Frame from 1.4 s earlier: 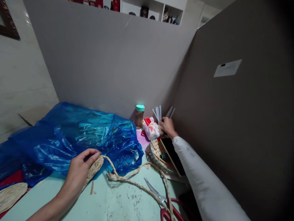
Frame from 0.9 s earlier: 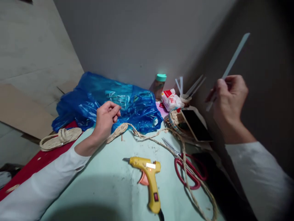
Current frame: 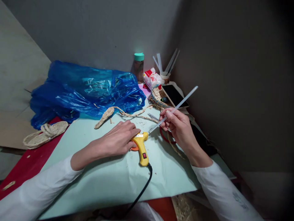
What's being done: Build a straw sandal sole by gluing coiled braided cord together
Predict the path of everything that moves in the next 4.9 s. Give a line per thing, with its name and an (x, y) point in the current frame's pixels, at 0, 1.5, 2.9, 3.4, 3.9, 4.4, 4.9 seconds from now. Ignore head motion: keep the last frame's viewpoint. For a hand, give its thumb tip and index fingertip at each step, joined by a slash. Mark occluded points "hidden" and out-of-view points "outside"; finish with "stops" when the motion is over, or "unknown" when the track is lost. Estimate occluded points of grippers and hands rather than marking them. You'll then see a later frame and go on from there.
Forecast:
yellow hot glue gun: (140, 141) (133, 139) (133, 146) (133, 147) (133, 145) (122, 135) (119, 129)
long translucent glue stick: (174, 110) (191, 130) (175, 132) (176, 133) (186, 162) (133, 178) (134, 167)
left hand: (137, 142)/(139, 138) (135, 143)/(132, 131) (130, 150)/(134, 145) (130, 147)/(134, 145) (125, 140)/(133, 138) (106, 125)/(105, 122) (113, 125)/(119, 119)
right hand: (166, 111)/(162, 115) (165, 132)/(169, 130) (154, 135)/(159, 138) (153, 136)/(160, 140) (136, 150)/(137, 151) (136, 140)/(131, 136) (134, 131)/(129, 126)

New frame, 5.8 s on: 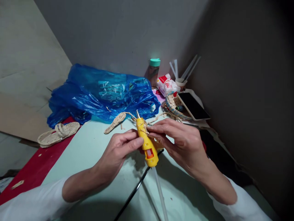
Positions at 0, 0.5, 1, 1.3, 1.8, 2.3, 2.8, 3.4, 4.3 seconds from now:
yellow hot glue gun: (148, 145) (152, 145) (152, 144) (149, 147) (145, 145) (151, 147) (151, 145) (150, 146) (157, 157)
long translucent glue stick: (161, 194) (174, 190) (171, 186) (164, 185) (160, 184) (160, 188) (162, 185) (163, 198) outside
left hand: (146, 138)/(152, 143) (149, 141)/(157, 141) (149, 139)/(158, 142) (153, 145)/(155, 149) (148, 145)/(147, 154) (152, 146)/(154, 152) (150, 144)/(152, 148) (151, 146)/(154, 148) (157, 156)/(157, 162)
right hand: (155, 134)/(148, 133) (154, 132)/(152, 133) (153, 133)/(150, 126) (152, 135)/(149, 130) (147, 132)/(145, 136) (160, 115)/(157, 114) (167, 125)/(166, 131) (157, 126)/(154, 133) outside/(293, 218)

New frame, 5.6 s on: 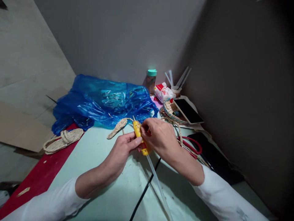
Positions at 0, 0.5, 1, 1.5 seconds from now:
yellow hot glue gun: (142, 140) (148, 143) (149, 145) (159, 158)
long translucent glue stick: (158, 185) (160, 190) (164, 201) outside
left hand: (147, 137)/(149, 139) (149, 141)/(150, 146) (148, 142)/(149, 147) (159, 153)/(160, 160)
right hand: (144, 129)/(143, 130) (177, 121)/(183, 125) unknown

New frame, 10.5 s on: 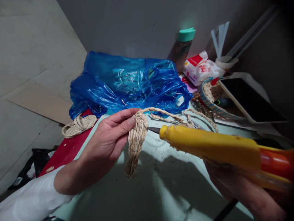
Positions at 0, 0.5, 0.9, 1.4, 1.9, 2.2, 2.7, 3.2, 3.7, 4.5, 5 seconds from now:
coiled straw sole with trailing braided cord: (136, 141) (136, 140) (134, 137) (126, 125) (125, 141) (134, 155) (137, 150) stops
yellow hot glue gun: hidden hidden hidden (178, 161) (172, 173) (156, 174) stops
long translucent glue stick: hidden hidden hidden (233, 153) (232, 145) (242, 160) stops
left hand: (141, 115)/(145, 110) (138, 114)/(141, 108) (135, 113)/(138, 106) (126, 101)/(126, 91) (130, 112)/(132, 104) (143, 124)/(148, 119) (147, 125)/(150, 116) (146, 125)/(150, 119) (144, 125)/(148, 118) (142, 126)/(148, 119) (140, 126)/(148, 119)

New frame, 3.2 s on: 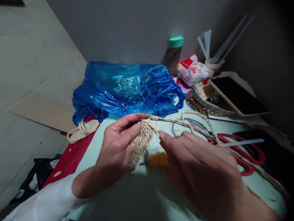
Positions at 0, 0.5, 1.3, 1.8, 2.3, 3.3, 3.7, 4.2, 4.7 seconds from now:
coiled straw sole with trailing braided cord: (140, 144) (140, 145) (141, 146) (140, 145) (139, 145) (142, 143) (153, 140) (160, 138) (154, 144)
left hand: (145, 123)/(148, 117) (144, 123)/(146, 117) (142, 124)/(146, 118) (140, 125)/(147, 117) (141, 123)/(145, 116) (141, 117)/(144, 112) (156, 118)/(151, 109) (155, 120)/(154, 116) (152, 126)/(153, 128)
right hand: (173, 147)/(161, 138) (164, 149)/(158, 143) (156, 151)/(154, 141) (157, 154)/(152, 138) (157, 155)/(149, 134) (143, 156)/(147, 126) (148, 146)/(156, 119) (164, 145)/(162, 121) (161, 150)/(154, 129)

